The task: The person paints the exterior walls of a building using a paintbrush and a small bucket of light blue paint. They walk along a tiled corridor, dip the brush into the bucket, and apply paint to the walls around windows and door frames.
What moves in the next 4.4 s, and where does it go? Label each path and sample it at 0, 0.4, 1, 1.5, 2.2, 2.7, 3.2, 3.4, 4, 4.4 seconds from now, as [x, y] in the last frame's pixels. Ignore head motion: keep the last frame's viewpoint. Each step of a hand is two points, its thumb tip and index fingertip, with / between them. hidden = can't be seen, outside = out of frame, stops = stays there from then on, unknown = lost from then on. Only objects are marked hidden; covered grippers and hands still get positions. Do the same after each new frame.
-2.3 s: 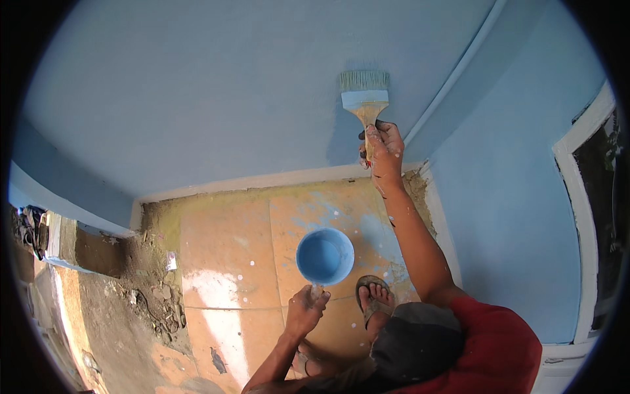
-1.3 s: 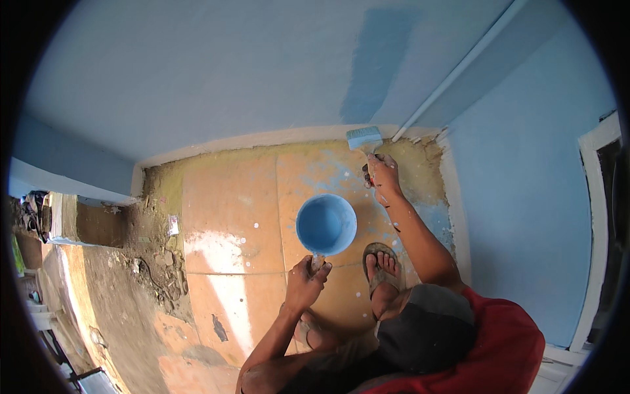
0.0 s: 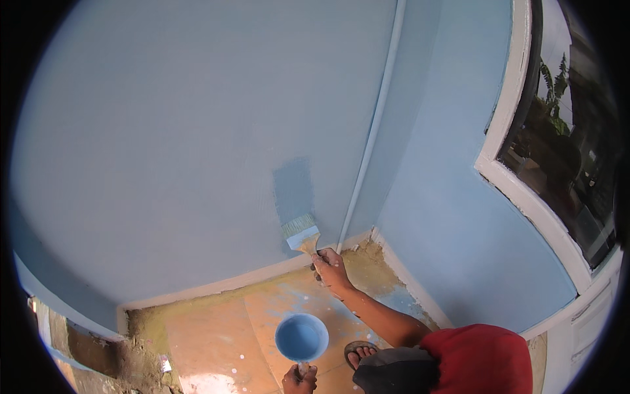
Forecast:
wide paintbrush with red-tipped wooden handle: [306, 242] [300, 265] [305, 295] [325, 270] [325, 240] [195, 203] hidden hidden hidden hidden
small orange paint bucket with handle and blue interior: [301, 338] [291, 338] [283, 338] [279, 338] [218, 374] hidden hidden hidden hidden hidden
left hand: [313, 366]/[312, 372] [307, 366]/[302, 372] [304, 364]/[296, 368] [299, 364]/[291, 366] outside unknown
right hand: [313, 255]/[315, 255] [329, 288]/[320, 272] [334, 286]/[331, 271] [337, 270]/[325, 277] [327, 239]/[310, 244] [201, 175]/[184, 217] unknown

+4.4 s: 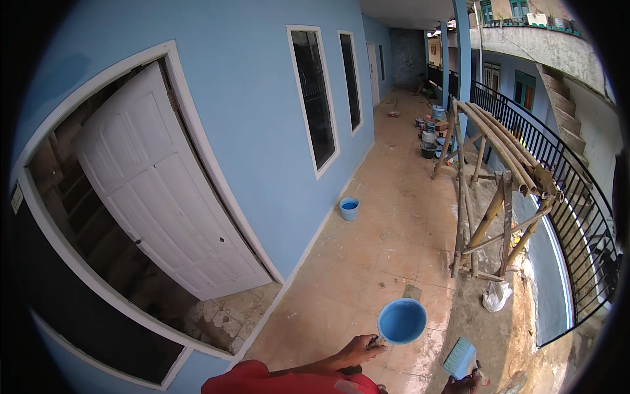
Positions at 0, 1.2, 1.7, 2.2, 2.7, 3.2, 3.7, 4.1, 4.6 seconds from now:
wide paintbrush with red-tipped wooden handle: [464, 364] [453, 194] [437, 153] [427, 129] [425, 114] [411, 104] [410, 99] [400, 90] [391, 91]
small orange paint bucket with handle and blue interior: [402, 321] [414, 194] [414, 167] [408, 136] [407, 123] [396, 114] [395, 103] [397, 98] [391, 94]
left hand: [388, 348]/[380, 349] [416, 208]/[413, 212] [418, 176]/[415, 180] [408, 142]/[405, 146] [408, 126]/[407, 129] [399, 117]/[398, 119] [396, 104]/[395, 106] [398, 99]/[396, 101] [392, 94]/[390, 96]
right hand: [477, 383]/[474, 369] [463, 194]/[458, 194] [445, 153]/[443, 154] [434, 129]/[433, 130] [430, 114]/[431, 115] [415, 104]/[416, 104] [414, 99]/[414, 99] [401, 90]/[402, 90] [390, 91]/[391, 91]

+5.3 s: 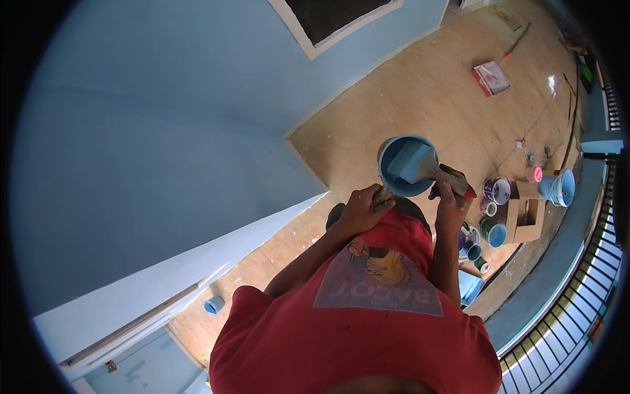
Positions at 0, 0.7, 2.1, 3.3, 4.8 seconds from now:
wide paintbrush with red-tipped wooden handle: [428, 167] [442, 70] [378, 35] [379, 34] [377, 51]
small orange paint bucket with handle and blue interior: [407, 165] [398, 66] [366, 64] [362, 67] [360, 68]
left hand: [391, 203]/[382, 197] [404, 93]/[395, 98] [368, 78]/[367, 81] [364, 81]/[363, 83] [360, 81]/[358, 82]
right hand: [438, 177]/[440, 170] [463, 73]/[452, 68] [384, 39]/[385, 36] [384, 37]/[384, 34] [380, 52]/[380, 51]

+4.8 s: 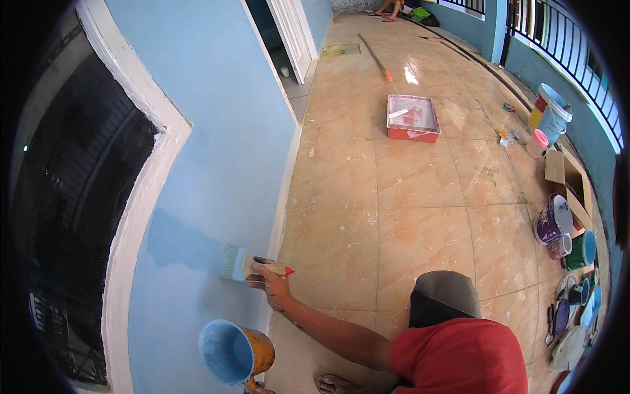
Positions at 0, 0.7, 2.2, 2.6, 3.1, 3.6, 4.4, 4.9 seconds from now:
wide paintbrush with red-tipped wooden handle: [247, 266] [261, 273] [228, 258] [190, 252] [209, 258] [236, 256] [215, 248] [216, 252]
small orange paint bucket with handle and blue interior: [234, 353] [231, 350] [229, 347] [231, 344] stops
left hand: [259, 388]/[259, 382] [264, 389]/[265, 382] [258, 384]/[262, 379] [259, 378]/[262, 372] [259, 378]/[262, 374] [265, 366]/[267, 364] [265, 365]/[270, 366] [265, 371]/[268, 368]
right hand: [251, 265]/[252, 258] [262, 269]/[264, 262] [238, 257]/[237, 250] [204, 255]/[204, 245] [212, 261]/[214, 249] [240, 254]/[243, 248] [228, 249]/[228, 242] [228, 253]/[229, 245]

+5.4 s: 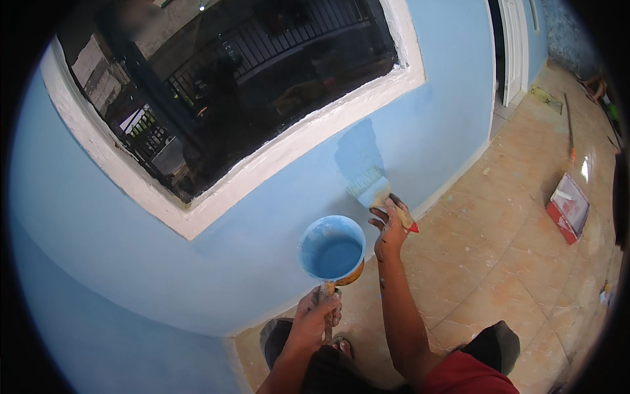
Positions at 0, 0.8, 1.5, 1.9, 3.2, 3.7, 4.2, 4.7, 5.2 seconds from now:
wide paintbrush with red-tipped wooden handle: [379, 196] [381, 181] [388, 168] [387, 167] [450, 208] hidden hidden hidden hidden
small orange paint bucket with handle and blue interior: [333, 250] [329, 254] [334, 251] [334, 253] [385, 248] [459, 284] hidden hidden hidden
left hand: [336, 297]/[338, 295] [333, 302]/[337, 298] [346, 291]/[347, 294] [347, 295]/[347, 297] [379, 286]/[375, 288] [424, 384]/[404, 376] unknown
right hand: [391, 201]/[391, 197] [394, 191]/[397, 181] [401, 180]/[403, 171] [401, 182]/[403, 174] [460, 214]/[458, 214] unknown

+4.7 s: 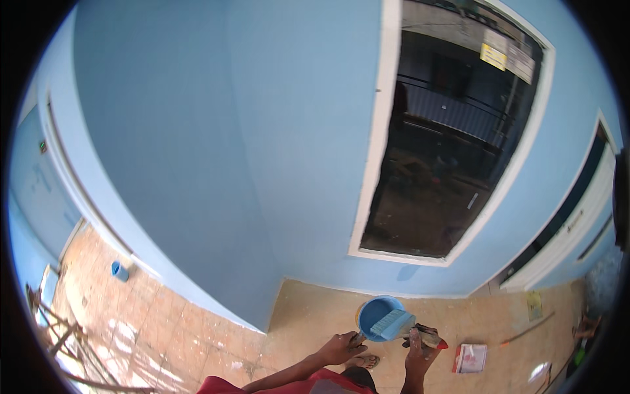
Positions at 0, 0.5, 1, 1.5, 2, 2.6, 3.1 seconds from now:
wide paintbrush with red-tipped wooden handle: [405, 328] [332, 344] [336, 373] [268, 393] [181, 385] [133, 320] [124, 281]
small orange paint bucket with handle and blue interior: [380, 319] [309, 336] [315, 367] [272, 390] [185, 384] [133, 328] [110, 289]
left hand: [367, 348]/[358, 342] [316, 369]/[306, 366] outside outside outside [146, 355]/[148, 357] [115, 312]/[119, 315]
right hand: [414, 331]/[421, 328] [341, 347]/[349, 337] [341, 374]/[347, 365] outside/[271, 391] [179, 385]/[185, 382] [134, 314]/[138, 313] [126, 276]/[129, 274]

